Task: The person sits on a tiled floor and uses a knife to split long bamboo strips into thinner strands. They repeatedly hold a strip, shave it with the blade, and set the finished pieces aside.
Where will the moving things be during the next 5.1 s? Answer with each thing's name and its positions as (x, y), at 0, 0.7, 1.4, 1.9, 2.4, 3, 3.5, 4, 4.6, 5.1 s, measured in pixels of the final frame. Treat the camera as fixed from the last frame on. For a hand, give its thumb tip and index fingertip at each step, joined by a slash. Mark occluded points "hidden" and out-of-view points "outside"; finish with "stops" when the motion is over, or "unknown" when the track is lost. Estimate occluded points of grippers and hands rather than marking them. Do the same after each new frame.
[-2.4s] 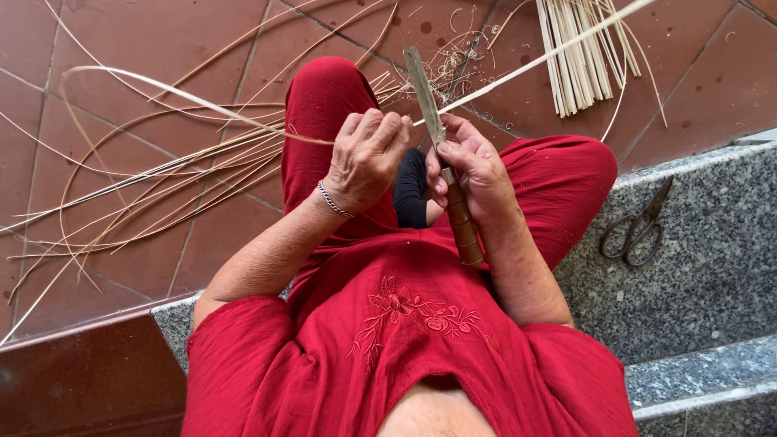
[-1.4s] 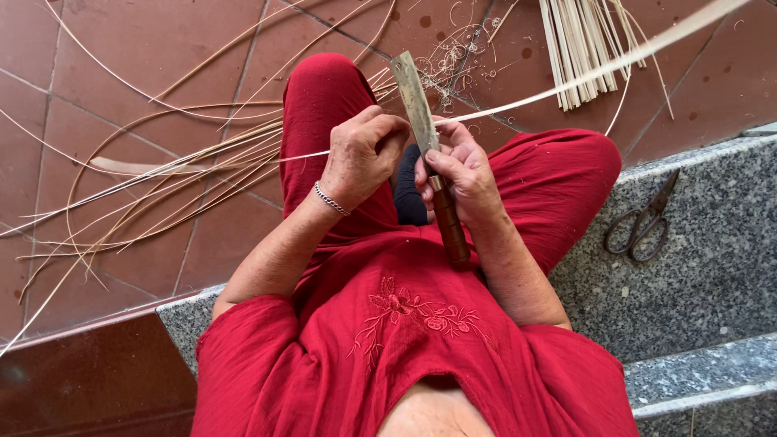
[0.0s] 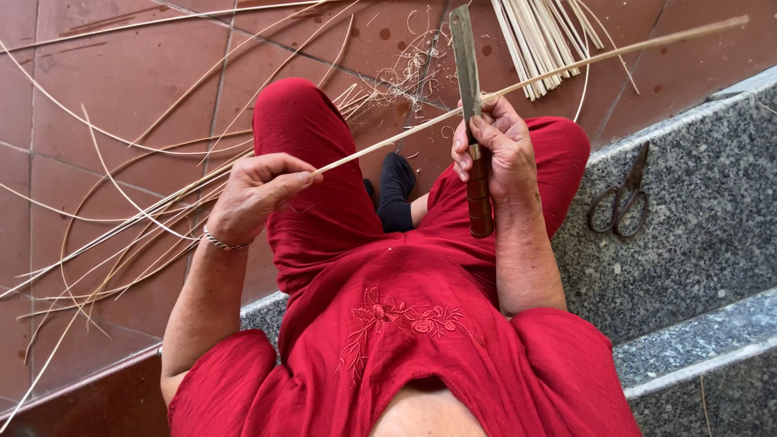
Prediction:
wooden-handled knife: (472, 124) (496, 111) (427, 147) (475, 122) (496, 140) (503, 134) (512, 158) (489, 161) (421, 180) (428, 169)
long flat bamboo strip: (395, 138) (370, 136) (400, 137) (388, 148) (382, 140) (354, 131) (315, 74) (413, 110) (425, 140) (402, 163)
left hand: (306, 177)/(316, 175) (251, 180)/(257, 177) (389, 146)/(387, 141) (359, 159)/(361, 161) (369, 144)/(366, 143) (362, 140)/(376, 121) outside (400, 118)/(408, 117) (383, 166)/(392, 176) (361, 190)/(370, 202)
right hand: (478, 117)/(468, 104) (501, 103)/(490, 87) (431, 139)/(431, 124) (482, 118)/(474, 109) (509, 132)/(500, 88) (512, 126)/(511, 91) (530, 126)/(514, 100) (497, 147)/(487, 110) (421, 166)/(416, 154) (430, 154)/(426, 150)

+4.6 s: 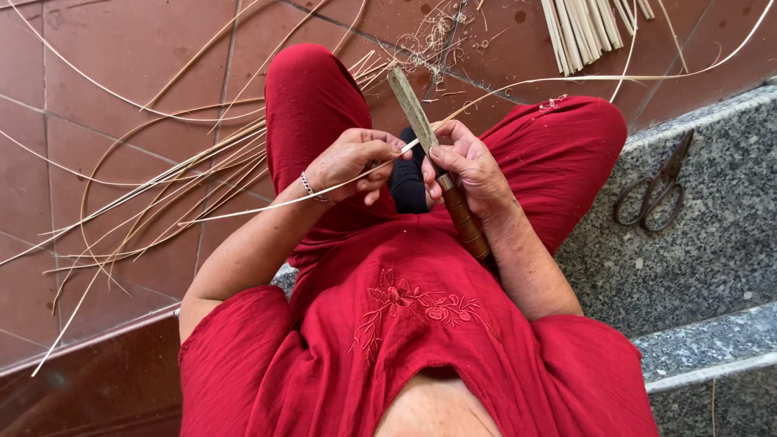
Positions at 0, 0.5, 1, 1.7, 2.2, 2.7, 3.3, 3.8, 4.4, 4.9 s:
wooden-handled knife: (437, 164) (444, 152) (466, 133) (480, 110) (410, 143) (426, 147) (461, 125) (474, 121) (494, 112) (440, 135)
long flat bamboo strip: (443, 121) (418, 145) (416, 143) (464, 97) (432, 106) (406, 141) (402, 141) (382, 147) (363, 144) (414, 129)
left hand: (397, 147)/(406, 158) (373, 172)/(381, 185) (335, 185)/(347, 198) (202, 148)/(210, 154) (382, 141)/(380, 138) (387, 151)/(391, 161) (333, 182)/(339, 191) (284, 198)/(290, 197) (233, 204)/(233, 200) (391, 150)/(390, 133)
right hand: (438, 149)/(433, 136) (448, 136)/(443, 131) (472, 117)/(469, 113) (482, 92)/(485, 92) (412, 132)/(417, 123) (428, 132)/(425, 126) (466, 108)/(463, 108) (481, 102)/(477, 98) (499, 95)/(498, 89) (445, 122)/(448, 115)

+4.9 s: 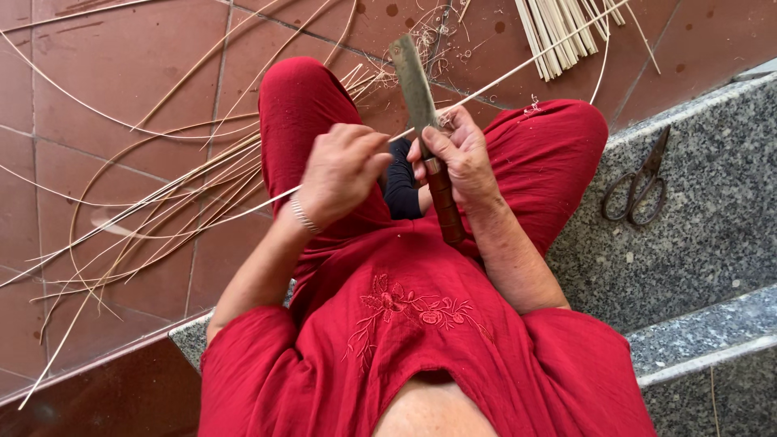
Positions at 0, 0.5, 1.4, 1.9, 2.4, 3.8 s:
wooden-handled knife: (426, 141) (451, 134) (474, 124) (436, 146) (486, 123) (492, 167)
long flat bamboo strip: (401, 136) (406, 141) (377, 147) (410, 138) (390, 145) (295, 144)
left hand: (379, 157)/(378, 141) (382, 162)/(384, 156) (296, 188)/(297, 176) (397, 144)/(396, 138) (367, 156)/(364, 152) (336, 159)/(332, 144)
right hand: (430, 128)/(433, 121) (456, 120)/(454, 113) (483, 109)/(482, 106) (440, 133)/(441, 125) (495, 111)/(494, 105) (495, 112)/(475, 94)

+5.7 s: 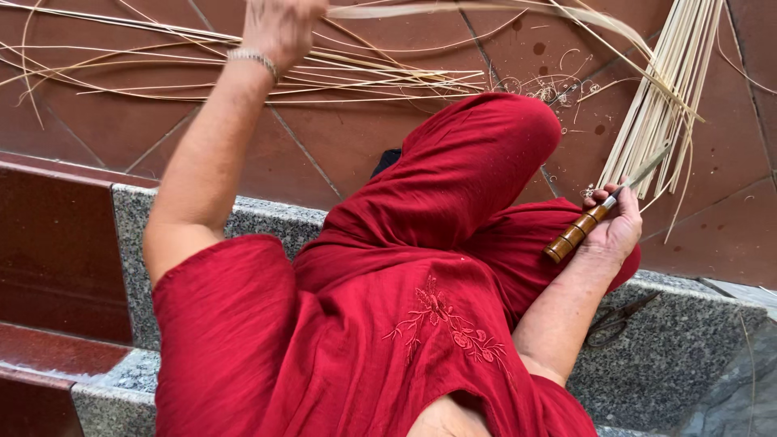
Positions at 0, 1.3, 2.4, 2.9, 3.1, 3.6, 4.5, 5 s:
wooden-handled knife: (607, 204) (598, 197) (587, 200) (588, 195) (584, 197) (585, 203) (549, 212) (514, 216)
long flat bamboo strip: (425, 8) (617, 47) (617, 47) (617, 47) (617, 47) (617, 47) hidden hidden
long thin bamboo strip: (512, 27) (512, 27) (512, 27) (512, 27) (512, 27) (583, 22) (681, 267) (698, 267)
left hand: (291, 33)/(303, 37) (402, 27)/(397, 13) (415, 24)/(418, 13) (454, 29)/(459, 10) (466, 35)/(472, 4) (505, 12)/(517, 6) (491, 181)/(501, 173) (511, 194)/(517, 186)
right hand: (631, 185)/(626, 174) (632, 176)/(605, 158) (624, 187)/(606, 168) (614, 173)/(605, 165) (610, 177)/(602, 166) (609, 185)/(606, 172) (558, 204)/(568, 169) (523, 210)/(528, 186)

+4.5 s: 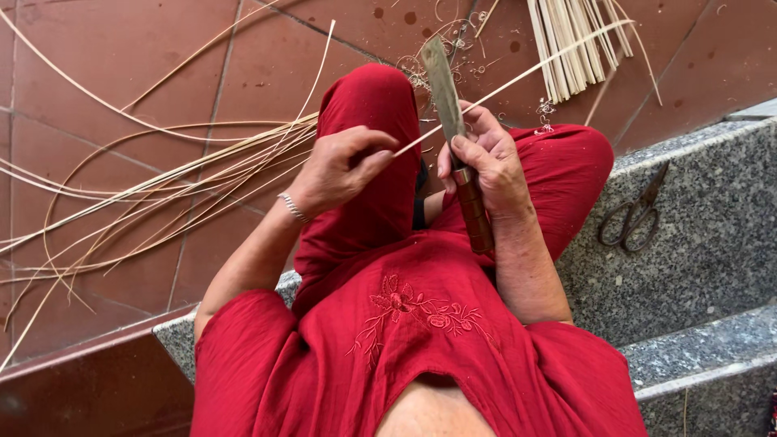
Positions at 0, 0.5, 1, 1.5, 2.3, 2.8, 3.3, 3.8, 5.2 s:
wooden-handled knife: (458, 148) (429, 171) (448, 163) (468, 149) (419, 180) (448, 158) (455, 150) (441, 164) (467, 146)
long thin bamboo strip: (419, 140) (449, 127) (420, 154) (418, 145) (398, 178) (407, 172) (406, 175) (404, 183) (421, 177)
left hand: (387, 156)/(392, 145) (412, 156)/(413, 146) (393, 176)/(393, 171) (361, 181)/(363, 171) (377, 188)/(386, 197) (359, 207)/(370, 212) (347, 220)/(356, 227) (360, 220)/(373, 210) (363, 218)/(368, 227)
right hand: (456, 138)/(449, 104) (429, 162)/(426, 139) (448, 153)/(449, 132) (469, 136)/(468, 112) (424, 170)/(417, 160) (454, 147)/(448, 137) (460, 135)/(458, 125) (442, 149)/(445, 138) (473, 135)/(476, 126)

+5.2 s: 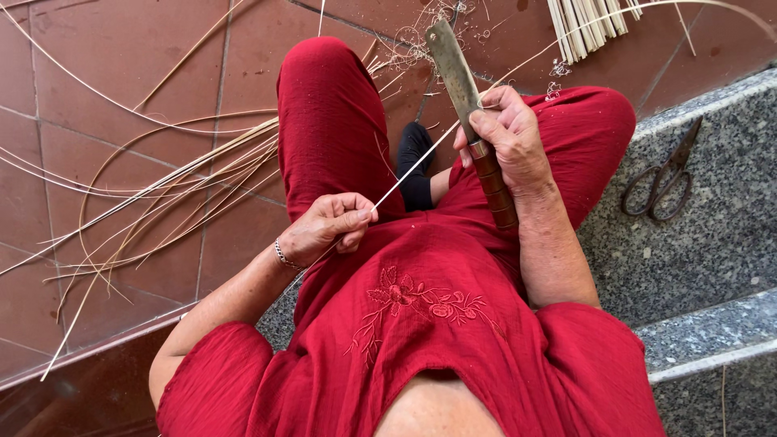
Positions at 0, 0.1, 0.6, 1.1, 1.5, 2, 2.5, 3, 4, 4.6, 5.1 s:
wooden-handled knife: (471, 126) (475, 124) (510, 108) (516, 126) (431, 200) (490, 129) (511, 131) (465, 143) (455, 160) (478, 143) (470, 145)
long thin bamboo strip: (415, 165) (418, 164) (426, 162) (412, 149) (417, 149) (417, 154) (427, 140) (427, 151) (434, 152) (433, 154) (426, 157)
left hand: (366, 210)/(373, 219) (364, 213)/(371, 222) (356, 218)/(360, 227) (380, 180)/(386, 187) (392, 173)/(394, 179) (388, 179)/(395, 186) (368, 194)/(375, 202) (415, 190)/(417, 157) (420, 163)/(428, 164) (392, 184)/(399, 187) (386, 191)/(394, 192)
right hand: (476, 114)/(479, 104) (482, 112)/(485, 102) (517, 94)/(519, 87) (520, 98)/(515, 60) (430, 193)/(424, 133) (485, 117)/(495, 74) (518, 98)/(493, 69) (461, 123)/(454, 105) (455, 142)/(447, 140) (480, 127)/(473, 128) (470, 133)/(467, 126)

